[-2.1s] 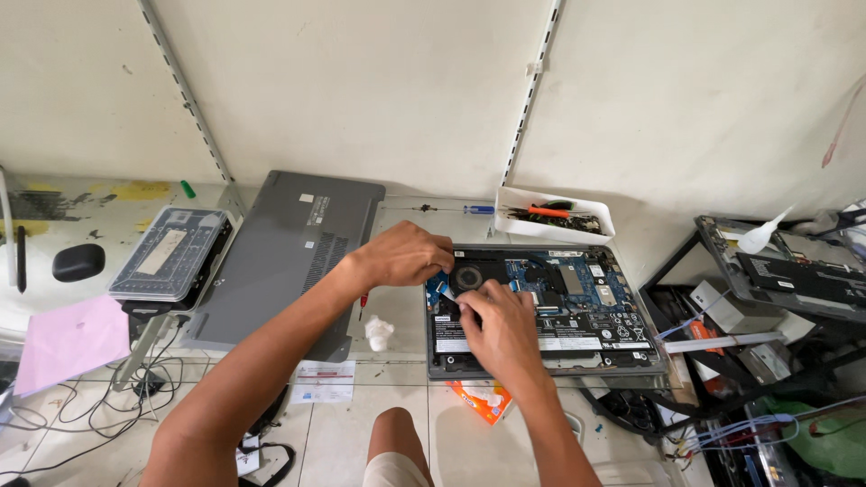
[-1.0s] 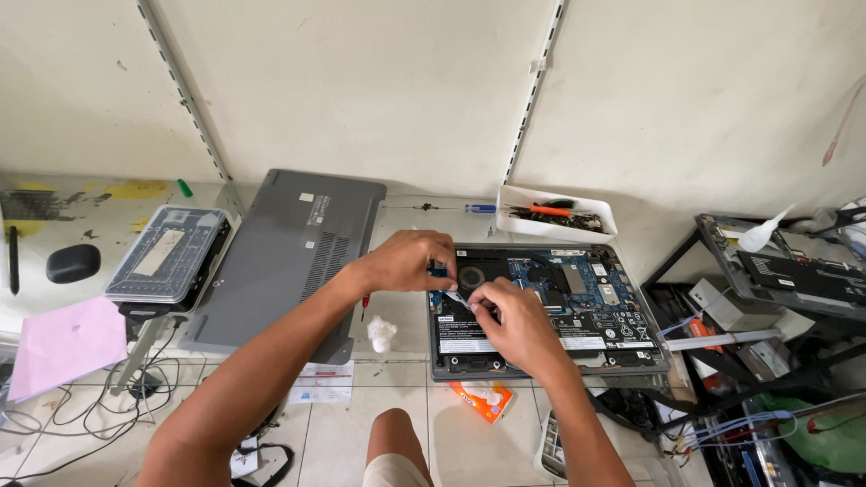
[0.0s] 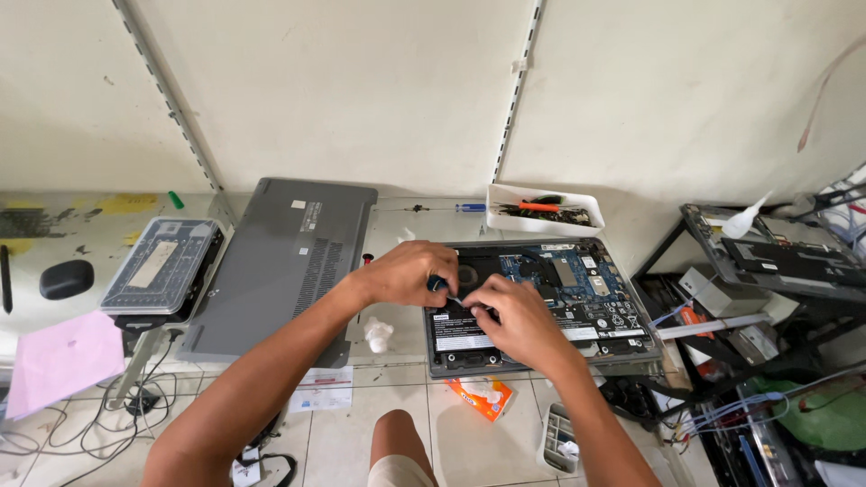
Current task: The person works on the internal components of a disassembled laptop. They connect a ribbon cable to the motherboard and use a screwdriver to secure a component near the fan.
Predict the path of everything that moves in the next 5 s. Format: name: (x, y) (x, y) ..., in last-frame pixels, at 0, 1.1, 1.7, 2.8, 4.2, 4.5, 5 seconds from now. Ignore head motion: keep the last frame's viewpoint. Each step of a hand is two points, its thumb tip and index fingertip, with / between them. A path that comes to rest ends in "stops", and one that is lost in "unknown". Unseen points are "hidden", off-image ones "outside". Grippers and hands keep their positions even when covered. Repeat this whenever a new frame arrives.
black ribbon cable with blue tab: (457, 300) (481, 293) (479, 292) (499, 289) (518, 289) (521, 288) (526, 288)
small blue circuit board: (436, 283) hidden hidden hidden (433, 264) stops
left hand: (448, 297)/(447, 298) (461, 303)/(461, 310) (463, 305)/(461, 308) (477, 304)/(479, 306) (511, 297)/(509, 294) (514, 300)/(511, 293) (518, 290)/(519, 288)
right hand: (476, 310)/(467, 309) (492, 300)/(490, 303) (487, 297)/(490, 295) (530, 302)/(524, 299) (546, 292)/(538, 289) (539, 288)/(535, 285) (540, 287)/(533, 284)

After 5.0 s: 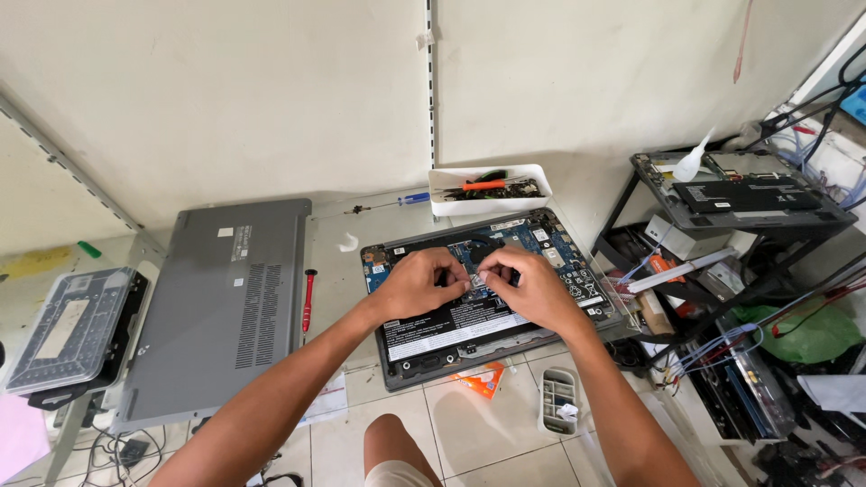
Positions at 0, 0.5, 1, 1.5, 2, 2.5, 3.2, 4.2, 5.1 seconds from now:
right hand: (486, 276)/(478, 275) (469, 290)/(476, 277) (485, 283)/(475, 269) (485, 282)/(477, 267) (484, 283)/(475, 273) (491, 277)/(480, 283) (489, 272)/(476, 266) (475, 284)/(468, 271) (475, 285)/(467, 271)

